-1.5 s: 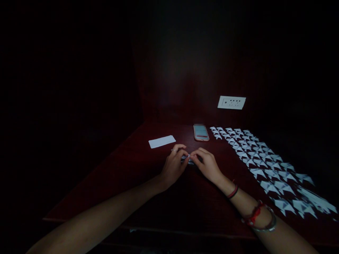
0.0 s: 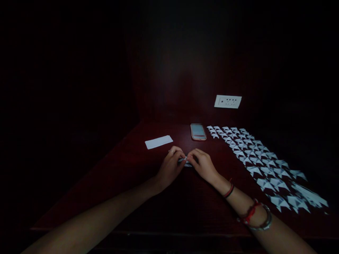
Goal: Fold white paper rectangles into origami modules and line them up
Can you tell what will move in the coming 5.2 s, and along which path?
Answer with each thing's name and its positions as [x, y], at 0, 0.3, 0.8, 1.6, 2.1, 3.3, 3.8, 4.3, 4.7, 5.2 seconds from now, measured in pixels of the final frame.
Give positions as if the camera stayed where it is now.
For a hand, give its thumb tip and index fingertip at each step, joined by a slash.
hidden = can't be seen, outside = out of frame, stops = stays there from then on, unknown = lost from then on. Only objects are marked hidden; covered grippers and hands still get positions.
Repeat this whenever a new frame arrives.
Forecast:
small folded white paper: [186, 162] [186, 163] [187, 162] [188, 167] [186, 170] [182, 169] [183, 170] stops
left hand: [184, 159]/[186, 159] [183, 159]/[185, 159] [184, 159]/[186, 159] [187, 165]/[187, 153] [184, 169]/[188, 168] [172, 173]/[183, 174] [173, 173]/[183, 172] [172, 172]/[185, 170] [174, 171]/[187, 167] [176, 169]/[186, 168]
right hand: [189, 158]/[188, 160] [189, 158]/[187, 159] [191, 156]/[189, 157] [191, 160]/[191, 159] [192, 169]/[187, 170] [190, 174]/[183, 171] [192, 175]/[186, 173] [195, 172]/[189, 173] [193, 171]/[187, 167] [192, 173]/[185, 170]

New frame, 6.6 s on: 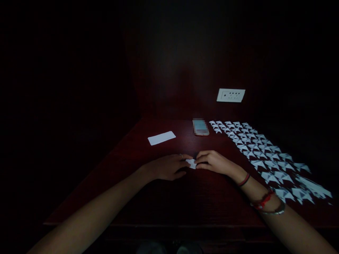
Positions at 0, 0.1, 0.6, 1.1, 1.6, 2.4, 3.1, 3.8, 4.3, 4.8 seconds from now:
left hand: [186, 174]/[194, 168] [186, 175]/[194, 167] [187, 175]/[194, 167] [187, 174]/[194, 167] [188, 174]/[196, 165] [181, 168]/[197, 165] [176, 163]/[195, 164] [178, 161]/[194, 163] [178, 164]/[192, 163] [182, 165]/[193, 162]
right hand: [198, 168]/[194, 166] [198, 168]/[194, 166] [198, 166]/[194, 165] [197, 163]/[196, 164] [198, 159]/[198, 162] [199, 158]/[199, 159] [198, 166]/[193, 167] [198, 166]/[192, 168] [201, 163]/[192, 162] [201, 158]/[197, 160]

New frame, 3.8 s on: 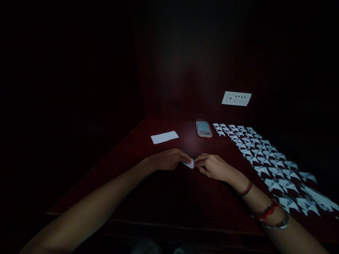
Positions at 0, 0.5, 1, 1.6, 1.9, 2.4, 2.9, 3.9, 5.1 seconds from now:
left hand: [179, 162]/[196, 164] [180, 164]/[193, 165] [184, 165]/[195, 163] [183, 166]/[196, 165] [184, 166]/[196, 165] stops
right hand: [200, 168]/[193, 169] [202, 165]/[194, 163] [203, 160]/[199, 162] [200, 161]/[197, 157] [200, 160]/[198, 158] [199, 158]/[199, 158] [199, 157]/[199, 158] [200, 156]/[199, 158] [201, 163]/[199, 163]

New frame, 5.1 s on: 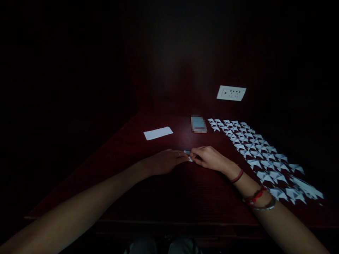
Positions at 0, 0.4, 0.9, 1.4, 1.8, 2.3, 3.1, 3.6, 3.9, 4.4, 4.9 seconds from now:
left hand: [179, 163]/[192, 160] [178, 162]/[193, 161] [180, 163]/[193, 161] [183, 163]/[192, 160] [180, 163]/[193, 161] [175, 162]/[191, 163] [179, 162]/[195, 159] [182, 159]/[195, 159] [182, 159]/[195, 158] [181, 159]/[194, 158] [169, 155]/[188, 157]
right hand: [195, 159]/[193, 158] [195, 158]/[193, 159] [197, 159]/[193, 161] [197, 161]/[195, 161] [203, 155]/[197, 154] [197, 158]/[191, 156] [195, 152]/[195, 155] [193, 151]/[194, 153] [192, 151]/[194, 152] [192, 151]/[193, 151] [196, 159]/[187, 150]

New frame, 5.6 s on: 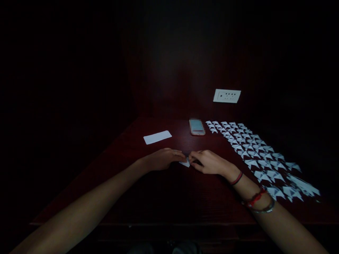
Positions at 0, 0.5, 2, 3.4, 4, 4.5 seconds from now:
right hand: [195, 164]/[191, 162] [193, 159]/[188, 148] [192, 157]/[186, 148] [196, 162]/[186, 144] [198, 161]/[187, 147] [195, 161]/[185, 150]

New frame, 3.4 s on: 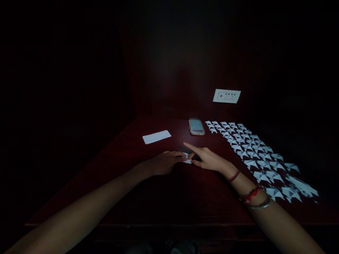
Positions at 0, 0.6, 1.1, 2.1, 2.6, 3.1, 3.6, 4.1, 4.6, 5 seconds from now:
left hand: [172, 163]/[189, 160] [172, 163]/[188, 160] [173, 163]/[188, 159] [179, 162]/[184, 159] [182, 169]/[188, 164] [181, 168]/[189, 164] [180, 167]/[189, 163] stops
right hand: [195, 162]/[185, 144] [197, 161]/[187, 147] [194, 161]/[184, 150] [193, 160]/[185, 146] [192, 163]/[186, 145] [192, 162]/[186, 147] [192, 162]/[185, 146] [192, 161]/[185, 146] [193, 162]/[184, 148] [196, 163]/[184, 149]

